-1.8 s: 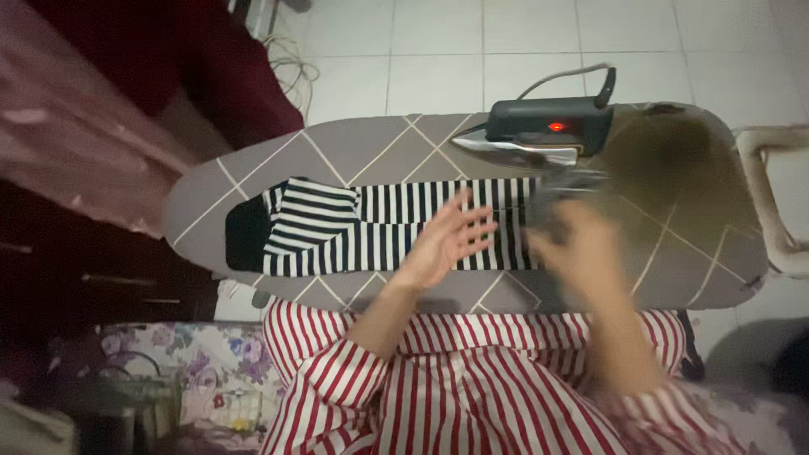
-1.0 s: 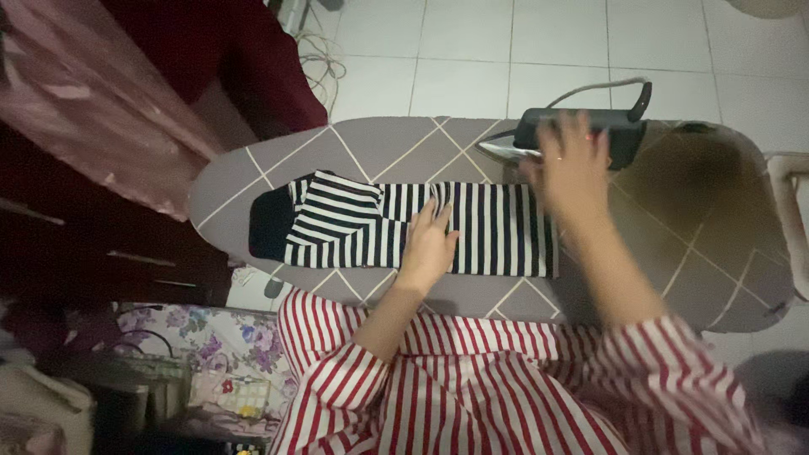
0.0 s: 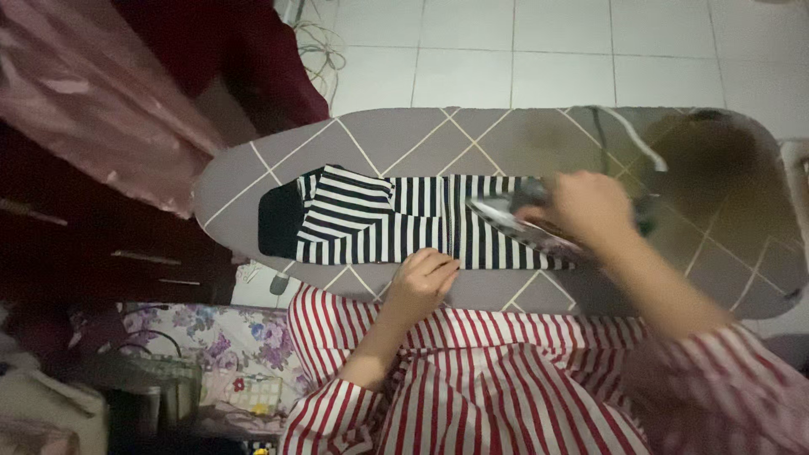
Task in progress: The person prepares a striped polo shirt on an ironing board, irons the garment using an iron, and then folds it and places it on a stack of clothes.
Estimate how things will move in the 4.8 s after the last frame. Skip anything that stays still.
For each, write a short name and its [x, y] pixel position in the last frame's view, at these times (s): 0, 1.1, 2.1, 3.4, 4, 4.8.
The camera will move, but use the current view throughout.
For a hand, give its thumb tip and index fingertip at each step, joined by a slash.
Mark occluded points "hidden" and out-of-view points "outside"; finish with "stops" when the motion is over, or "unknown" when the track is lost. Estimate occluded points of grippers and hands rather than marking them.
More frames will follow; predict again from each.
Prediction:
black and white striped polo shirt: [411, 222] [421, 222] [383, 211] [437, 221] [444, 225] [473, 240]
dark gray electric iron: [562, 220] [676, 206] [676, 206] [513, 198] [565, 228] [633, 196]
left hand: [458, 270]/[457, 265] [450, 233]/[451, 205] [348, 214]/[337, 188] [391, 260]/[394, 256] [424, 193]/[420, 176] [425, 279]/[417, 249]
right hand: [516, 221]/[559, 208] [534, 230]/[543, 225] [447, 211]/[445, 191] [468, 211]/[499, 183] [530, 242]/[534, 223] [587, 191]/[634, 175]

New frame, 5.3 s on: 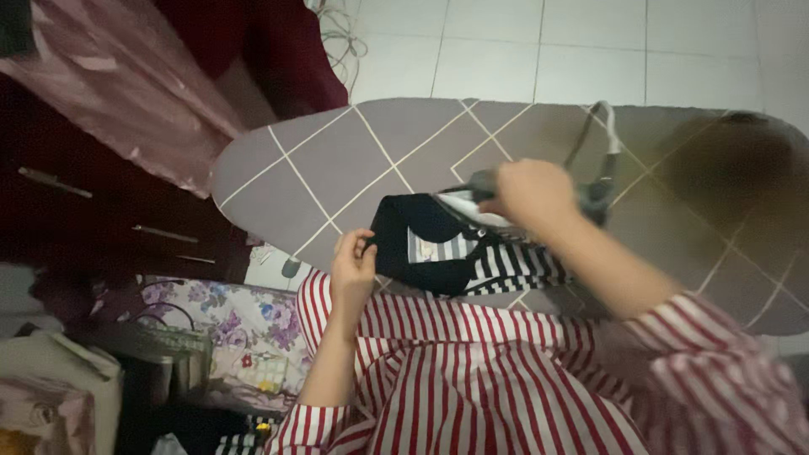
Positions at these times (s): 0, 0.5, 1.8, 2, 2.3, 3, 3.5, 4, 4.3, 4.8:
black and white striped polo shirt: [465, 250] [464, 242] outside outside outside outside hidden hidden hidden hidden
dark gray electric iron: [528, 207] [606, 262] hidden hidden hidden hidden [557, 183] outside outside outside
left hand: [374, 249]/[371, 236] [365, 276]/[369, 273] outside outside outside outside [406, 255]/[395, 230] [664, 193]/[665, 165] [710, 199]/[713, 180] [796, 250]/outside
right hand: [484, 215]/[514, 201] [589, 269]/[616, 256] outside/[162, 429] outside/[152, 437] outside/[149, 434] [245, 395]/[212, 373] [490, 157]/[525, 131] [802, 190]/outside outside outside

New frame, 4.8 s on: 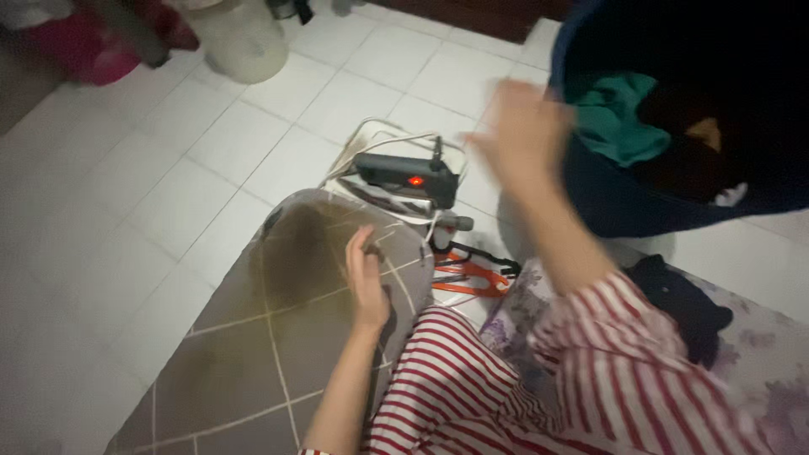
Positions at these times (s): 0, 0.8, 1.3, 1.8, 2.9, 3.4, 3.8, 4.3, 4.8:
blue laundry basket: [683, 120] [660, 164] [663, 168] [667, 165] [580, 150] stops
dark brown garment: [689, 152] [625, 199] [635, 186] [613, 218] [620, 156] stops
left hand: [373, 254]/[371, 228] [520, 276]/[529, 264] [544, 276]/[535, 239] [527, 270]/[525, 236] [491, 286]/[494, 267] [376, 321]/[370, 306] [384, 323]/[368, 300] [387, 321]/[374, 302] [290, 311]/[306, 266]
right hand: [469, 150]/[506, 116] [628, 196]/[670, 158] [605, 204]/[597, 199] [523, 260]/[515, 260] [488, 269]/[483, 256] [393, 185]/[394, 162] [390, 178]/[393, 152] [382, 184]/[379, 147] [382, 248]/[361, 247]

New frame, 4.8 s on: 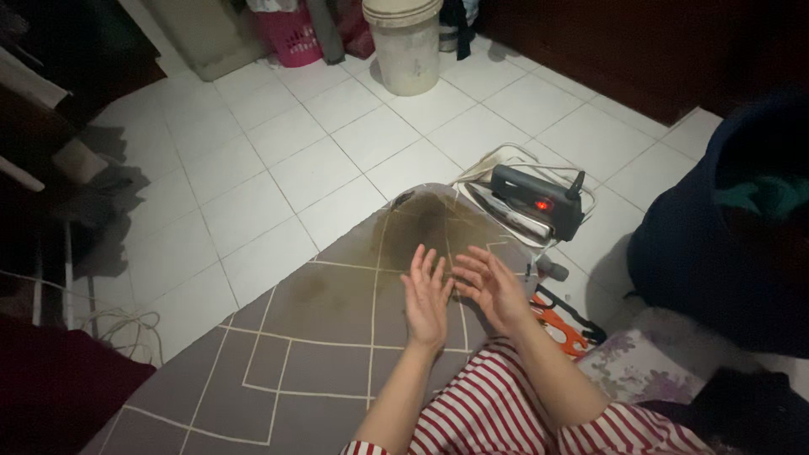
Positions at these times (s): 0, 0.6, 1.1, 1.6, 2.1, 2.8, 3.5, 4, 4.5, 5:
blue laundry basket: [731, 221] [731, 221] [782, 235] [780, 271] [771, 272] [785, 263] [784, 267] outside stops
dark brown garment: [771, 240] [771, 240] [771, 240] [703, 291] [678, 299] [682, 300] [729, 295] [643, 286] [787, 253] [439, 342]
left hand: [402, 277]/[421, 248] [505, 300]/[506, 290] [600, 306]/[625, 284] [592, 324]/[594, 315] [586, 330]/[586, 318] [610, 351]/[586, 312] [600, 334]/[602, 308] [591, 311]/[598, 288] [599, 291]/[590, 296] [309, 314]/[329, 300]
right hand: [491, 257]/[470, 251] [592, 189]/[620, 163] [647, 297]/[653, 298] [649, 321]/[663, 314] [676, 285]/[689, 272] [707, 320]/[706, 264] [673, 260]/[663, 251] [731, 303]/[738, 284] outside [446, 329]/[442, 291]

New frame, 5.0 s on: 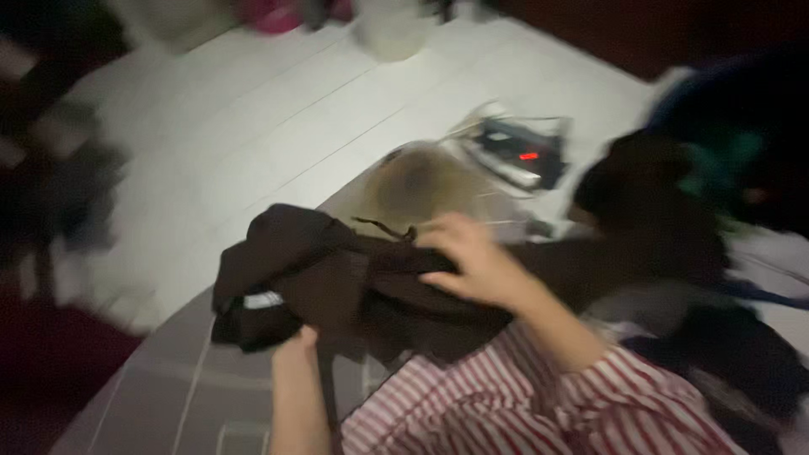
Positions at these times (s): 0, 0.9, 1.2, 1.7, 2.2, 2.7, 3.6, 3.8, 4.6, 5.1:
dark brown garment: [417, 291] [317, 342] [305, 355] [266, 359] [278, 336] [303, 291] [271, 308] [344, 305] [295, 336] [285, 348]
left hand: [292, 273]/[312, 259] [295, 374]/[271, 332] [258, 370]/[248, 351] outside outside [49, 431]/[30, 431] outside [88, 444]/[75, 448] outside [205, 448]/[192, 442]
right hand: [428, 283]/[424, 246] [328, 340]/[307, 317] [285, 351]/[259, 328] [311, 326]/[283, 286] [352, 205]/[335, 185] [290, 330]/[278, 297] [401, 52]/[395, 31] [412, 115]/[408, 89] [213, 428]/[199, 429] [225, 413]/[214, 410]

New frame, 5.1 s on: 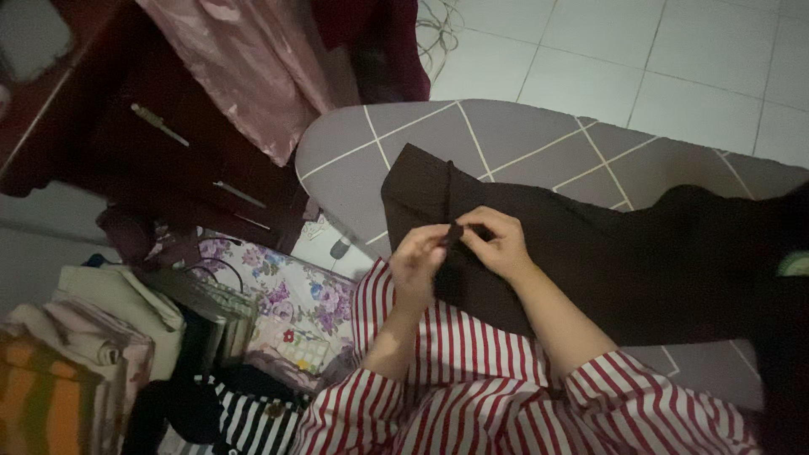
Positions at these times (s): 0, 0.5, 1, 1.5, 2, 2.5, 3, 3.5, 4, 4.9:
dark brown garment: [613, 272] [621, 274] [627, 277] [626, 274] [634, 279] [634, 282] [638, 284] [649, 285] [650, 282] [654, 292]
left hand: [444, 247]/[444, 233] [461, 233]/[459, 219] [454, 226]/[449, 208] [472, 236]/[478, 221] [461, 218]/[457, 202] [470, 219]/[468, 201] [484, 222]/[474, 203] [473, 213]/[451, 196] [526, 241]/[528, 216] [458, 201]/[469, 191]
right hand: [463, 232]/[461, 222] [469, 231]/[462, 235] [493, 216]/[488, 217] [509, 212]/[500, 228] [485, 232]/[493, 218] [484, 225]/[488, 222] [502, 240]/[503, 241] [549, 277]/[549, 279] [514, 250]/[521, 236] [556, 265]/[563, 264]

